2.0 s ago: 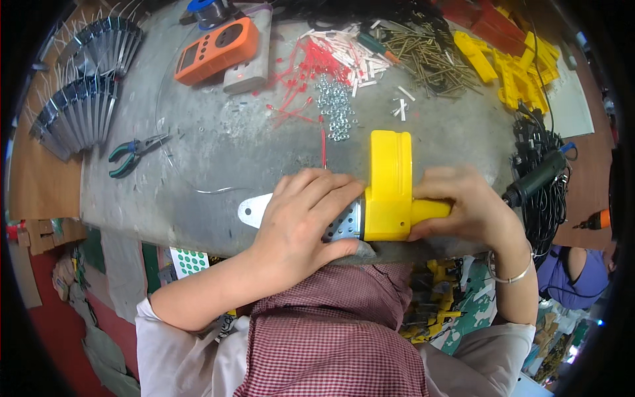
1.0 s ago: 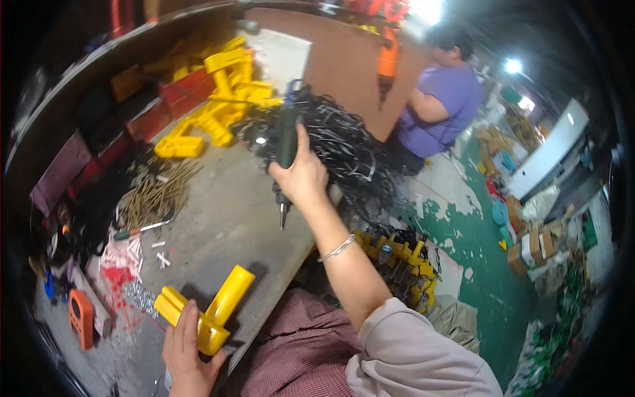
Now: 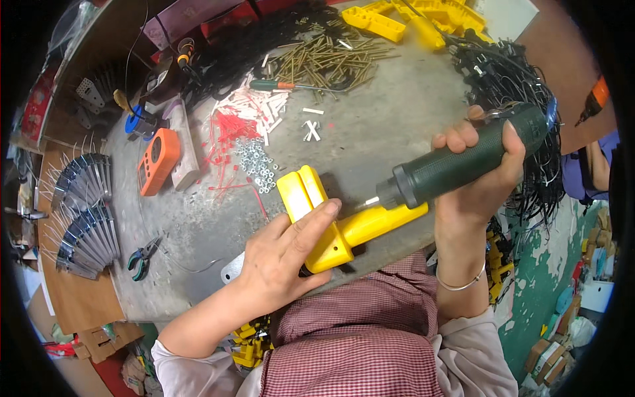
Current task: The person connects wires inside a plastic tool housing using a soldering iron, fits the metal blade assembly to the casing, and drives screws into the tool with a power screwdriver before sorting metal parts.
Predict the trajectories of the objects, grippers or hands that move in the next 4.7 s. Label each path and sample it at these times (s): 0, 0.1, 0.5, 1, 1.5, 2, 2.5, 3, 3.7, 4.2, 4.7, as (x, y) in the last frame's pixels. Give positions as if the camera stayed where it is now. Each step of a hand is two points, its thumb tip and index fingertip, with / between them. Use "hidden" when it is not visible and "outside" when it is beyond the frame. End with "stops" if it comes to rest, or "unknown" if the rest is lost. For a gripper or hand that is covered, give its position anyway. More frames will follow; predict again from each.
dark green power screwdriver: (461, 162) (458, 165) (458, 169) (451, 166) (451, 169) (452, 170) (454, 174) (465, 168) (463, 164) (462, 162) (462, 170)
left hand: (319, 273)/(331, 204) (317, 275)/(328, 203) (319, 275)/(331, 204) (318, 276)/(326, 203) (232, 228)/(236, 188) (232, 191)/(242, 155) (236, 226)/(242, 209) (269, 245)/(260, 238) (291, 261)/(284, 250) (290, 258)/(286, 241) (288, 258)/(285, 244)
right hand: (512, 128)/(477, 113) (511, 130)/(476, 116) (515, 137)/(480, 122) (504, 137)/(469, 120) (499, 136)/(470, 120) (499, 137)/(473, 121) (501, 143)/(477, 124) (508, 139)/(479, 117) (507, 128)/(475, 116) (501, 127)/(471, 114) (509, 131)/(476, 118)

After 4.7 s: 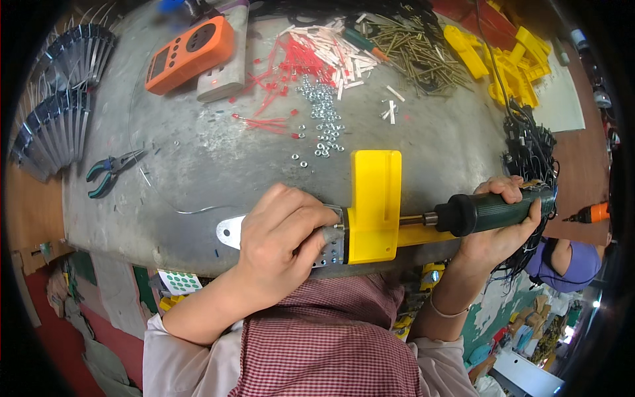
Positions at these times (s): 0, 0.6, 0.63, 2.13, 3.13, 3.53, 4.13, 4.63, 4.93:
yellow tool housing with metal blade: (373, 232) (372, 231) (373, 231) (370, 231) (371, 228) (369, 224) (168, 109) (347, 229) (320, 215)
dark green power screwdriver: (491, 211) (493, 211) (493, 211) (485, 239) (481, 249) (493, 244) (522, 187) stops
left hand: (317, 233)/(329, 218) (318, 237)/(329, 224) (320, 236)/(331, 224) (310, 254)/(312, 246) (316, 263)/(327, 255) (318, 264)/(325, 238) (73, 191)/(92, 159) (253, 235)/(258, 179) (259, 231)/(266, 168)
right hand: (538, 203)/(522, 181) (538, 196)/(520, 176) (540, 198)/(521, 177) (527, 239)/(517, 216) (529, 239)/(518, 224) (543, 234)/(532, 209) (346, 204)/(328, 203) (538, 199)/(539, 191) (547, 190)/(549, 192)

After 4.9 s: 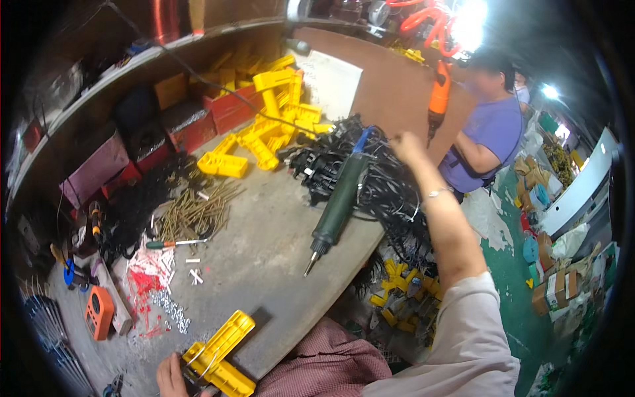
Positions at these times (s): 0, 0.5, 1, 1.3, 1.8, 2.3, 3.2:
yellow tool housing with metal blade: (206, 361) (191, 359) stops
black power cord: (392, 147) (395, 95) outside (279, 327) (269, 304) (274, 281) (263, 293)
left hand: (209, 386)/(174, 353) (188, 384)/(153, 353) outside/(298, 369) (257, 390)/(251, 377) (204, 368)/(203, 357) (194, 258)/(197, 251) (195, 350)/(189, 338)
right hand: (393, 145)/(398, 142) (398, 107)/(404, 101) (167, 320)/(140, 221) (289, 243)/(301, 185) (256, 352)/(253, 347) (244, 312)/(247, 317) (225, 336)/(228, 336)

